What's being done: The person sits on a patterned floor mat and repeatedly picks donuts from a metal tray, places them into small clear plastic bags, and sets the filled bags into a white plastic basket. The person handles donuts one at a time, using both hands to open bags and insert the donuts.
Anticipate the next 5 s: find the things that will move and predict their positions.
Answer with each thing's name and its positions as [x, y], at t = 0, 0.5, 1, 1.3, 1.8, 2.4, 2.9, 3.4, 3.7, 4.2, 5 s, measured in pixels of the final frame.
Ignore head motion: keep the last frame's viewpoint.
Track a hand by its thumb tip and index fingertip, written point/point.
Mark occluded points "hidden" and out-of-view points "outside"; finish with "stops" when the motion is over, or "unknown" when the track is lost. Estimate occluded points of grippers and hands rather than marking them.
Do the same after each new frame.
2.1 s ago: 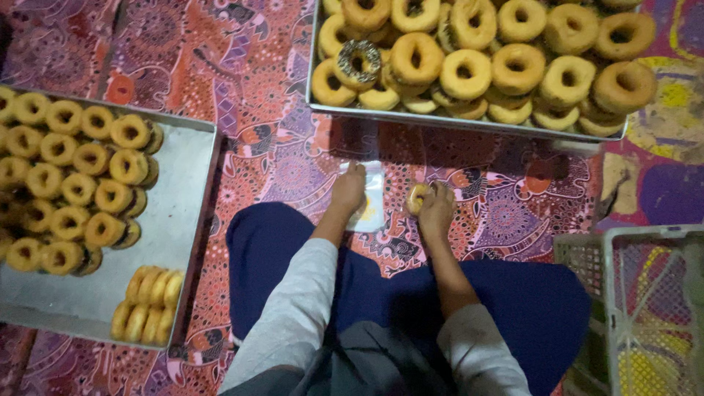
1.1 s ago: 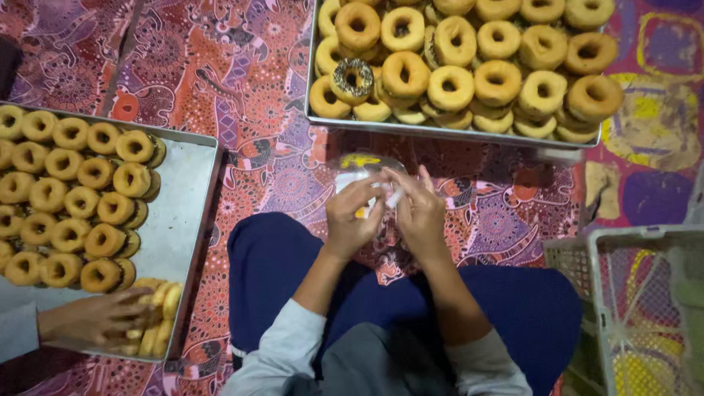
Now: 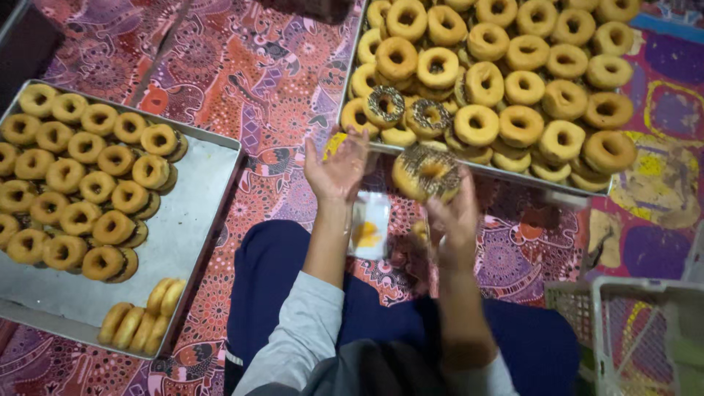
chocolate sprinkle donut: [427, 174] [363, 175] [354, 192] [315, 260] [304, 272] [293, 284] [290, 317] [294, 239] [345, 258] hidden hidden
clear plastic bag with yellow logo: [343, 152] [348, 160] [352, 191] [316, 259] [302, 277] [294, 280] [290, 309] [294, 246] [344, 260] hidden hidden
clear plastic bag with yellow logo: hidden hidden hidden hidden hidden hidden hidden hidden hidden [368, 229] [405, 177]
left hand: [307, 140]/[335, 131] [322, 154]/[365, 126] [383, 255]/[385, 232] [304, 253]/[308, 247] [299, 268]/[301, 257] [264, 260]/[283, 243] [270, 290]/[284, 289] [273, 271]/[276, 279] [329, 262]/[326, 264] [369, 220]/[372, 218] [403, 190]/[384, 161]
right hand: [425, 197]/[446, 153] [370, 206]/[388, 172] [374, 203]/[375, 171] [326, 258]/[323, 246] [305, 270]/[293, 249] [306, 299]/[301, 267] [315, 297]/[307, 297] [319, 248]/[326, 259] [360, 242]/[363, 235] [419, 210]/[437, 198] [412, 208]/[406, 189]

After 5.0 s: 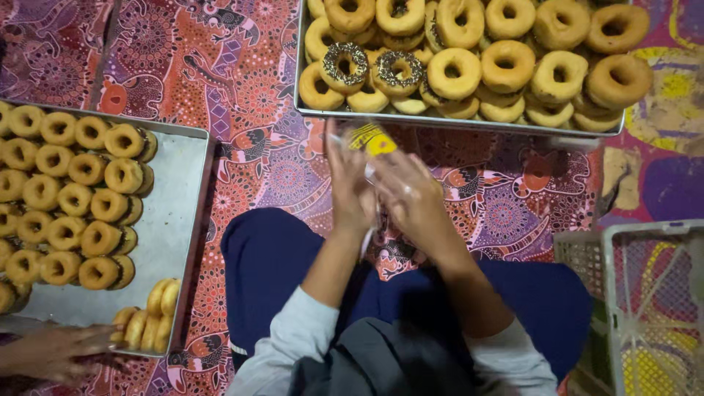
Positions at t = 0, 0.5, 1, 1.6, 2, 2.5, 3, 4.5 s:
chocolate sprinkle donut: [454, 73] [455, 92] [363, 182] [314, 251] [284, 294] [292, 264] [264, 294] [279, 273]
clear plastic bag with yellow logo: [372, 154] [348, 147] [351, 164] [324, 243] [288, 281] [293, 257] [257, 282] [277, 267]
left hand: [372, 170]/[347, 138] [302, 133]/[328, 121] [303, 143]/[331, 111] [312, 256]/[312, 248] [274, 257]/[281, 250] [289, 269]/[287, 256] [239, 272]/[237, 250] [252, 276]/[253, 287]
right hand: [383, 189]/[373, 168] [429, 114]/[483, 64] [372, 208]/[389, 167] [334, 244]/[326, 226] [287, 278]/[278, 267] [312, 277]/[309, 240] [290, 279]/[285, 255] [305, 266]/[308, 267]

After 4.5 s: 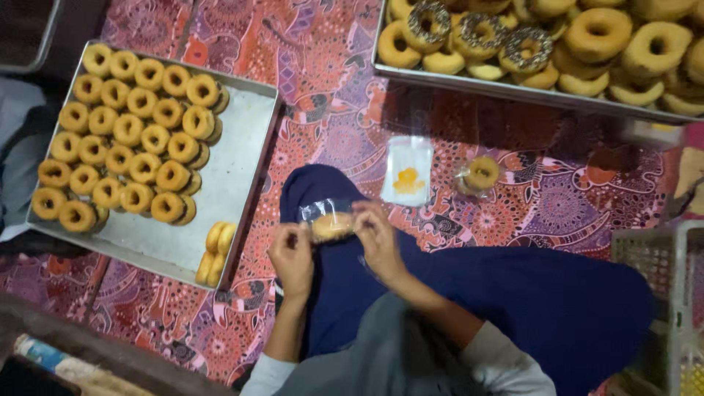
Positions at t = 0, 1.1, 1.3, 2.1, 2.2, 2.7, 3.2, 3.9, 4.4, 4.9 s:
chocolate sprinkle donut: [481, 173] [480, 182] [495, 182] hidden hidden hidden hidden hidden hidden hidden
chocolate sprinkle donut: [331, 225] [474, 180] [480, 180] outside outside [661, 375] [611, 361] hidden hidden hidden
clear plastic bag with yellow logo: [477, 176] [477, 184] [492, 184] hidden hidden hidden hidden hidden hidden hidden
clear plastic bag with yellow logo: [329, 221] [473, 182] [480, 182] outside outside [661, 375] [611, 361] hidden hidden hidden
clear plastic bag with yellow logo: hidden hidden hidden hidden hidden hidden hidden [411, 174] [426, 160] [404, 132]
white plastic basket: [671, 312] [671, 312] [671, 312] outside outside outside outside outside stops
left hand: [306, 224]/[306, 236] [436, 187]/[438, 189] [447, 183]/[448, 181] [433, 158]/[431, 155] [360, 141]/[358, 140] [330, 114]/[328, 110] [390, 136]/[386, 125] [410, 166]/[410, 161] [405, 144]/[402, 117] [390, 117]/[383, 98]
right hand: [355, 224]/[357, 227] [478, 178]/[486, 171] [488, 189]/[483, 170] outside outside [690, 361]/[680, 357] [616, 331]/[604, 330] [582, 236]/[587, 222] [440, 160]/[447, 143] [410, 151]/[407, 132]

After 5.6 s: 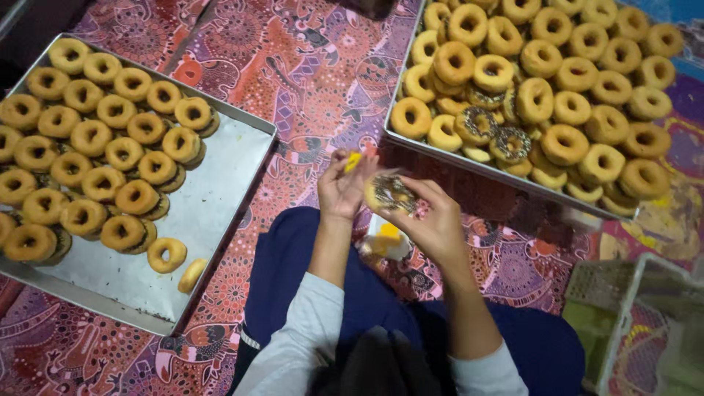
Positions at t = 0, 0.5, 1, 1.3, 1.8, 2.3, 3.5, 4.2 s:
chocolate sprinkle donut: [389, 196] [387, 205] [395, 195] [406, 203] [385, 238] [332, 279] [312, 259] [321, 280]
clear plastic bag with yellow logo: [356, 167] [367, 174] [390, 180] [401, 189] [378, 226] [337, 268] [314, 250] [320, 271]
left hand: [345, 164]/[343, 154] [360, 165]/[340, 141] [411, 195]/[398, 172] [405, 232]/[393, 216] [385, 258]/[383, 236] [315, 250]/[326, 254] [318, 258]/[308, 241] [296, 265]/[302, 259]
right hand: [388, 217]/[404, 182] [381, 226]/[397, 194] [395, 215]/[417, 187] [403, 222]/[416, 189] [390, 255]/[390, 217] [341, 275]/[339, 271] [323, 275]/[325, 241] [336, 257]/[326, 255]

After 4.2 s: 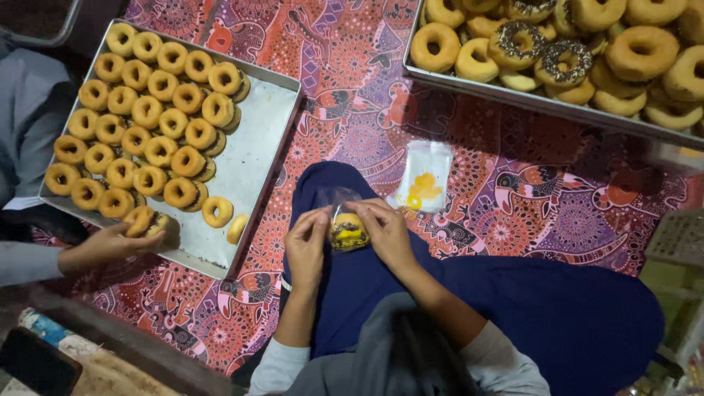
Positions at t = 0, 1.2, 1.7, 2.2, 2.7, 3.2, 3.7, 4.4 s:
chocolate sprinkle donut: [348, 231] [478, 193] [481, 194] [484, 194] stops
chocolate sprinkle donut: [517, 45] [517, 45] [517, 45] [517, 45] [517, 45] [517, 45] [517, 45] [441, 129]
clear plastic bag with yellow logo: [345, 222] [478, 194] hidden hidden hidden hidden [485, 195] [485, 195]
clear plastic bag with yellow logo: hidden [428, 174] [461, 161] [480, 164] [478, 172] [464, 123] [412, 97] [431, 111]
left hand: [323, 217]/[329, 211] [436, 174]/[430, 161] [455, 161]/[451, 149] [467, 156]/[467, 143] [461, 164]/[469, 160] [470, 167]/[474, 157] [374, 77]/[377, 75] [385, 96]/[413, 69]
right hand: [361, 208]/[352, 207] [499, 183]/[511, 172] [477, 163]/[471, 157] [489, 169]/[481, 161] [488, 178]/[487, 167] [479, 161]/[480, 127] [479, 83]/[546, 35] [432, 154]/[464, 113]

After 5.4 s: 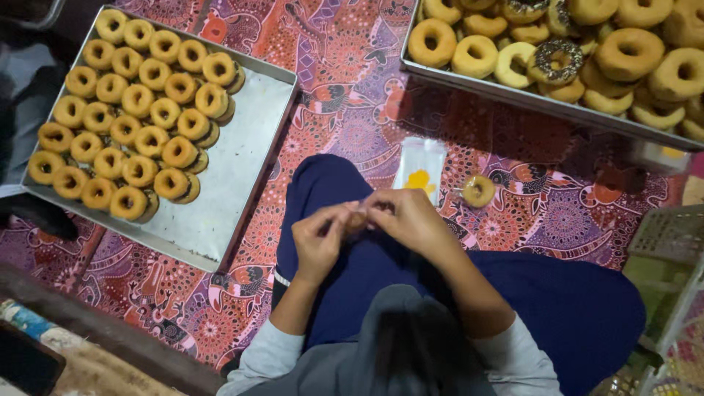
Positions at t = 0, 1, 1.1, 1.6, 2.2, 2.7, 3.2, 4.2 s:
chocolate sprinkle donut: [355, 222] [356, 196] [344, 209] [329, 199] [473, 188] [480, 189] stops
chocolate sprinkle donut: [557, 62] [557, 62] [557, 62] [557, 62] [557, 62] [557, 62] [557, 62] [458, 122]
clear plastic bag with yellow logo: [359, 217] [355, 192] [344, 203] [330, 198] [471, 190] [478, 190] stops
clear plastic bag with yellow logo: hidden hidden hidden hidden [421, 174] [436, 161] [475, 114] [442, 114]
left hand: [343, 209]/[349, 205] [347, 205]/[337, 191] [322, 199]/[309, 183] [307, 210]/[309, 214] [426, 168]/[424, 151] [445, 165]/[444, 145] [469, 170]/[475, 141] [401, 87]/[422, 62]
right hand: [368, 214]/[364, 211] [356, 223]/[357, 194] [349, 220]/[348, 197] [359, 198]/[361, 198] [489, 183]/[493, 182] [450, 154]/[451, 148] [470, 163]/[477, 136] [442, 150]/[481, 119]

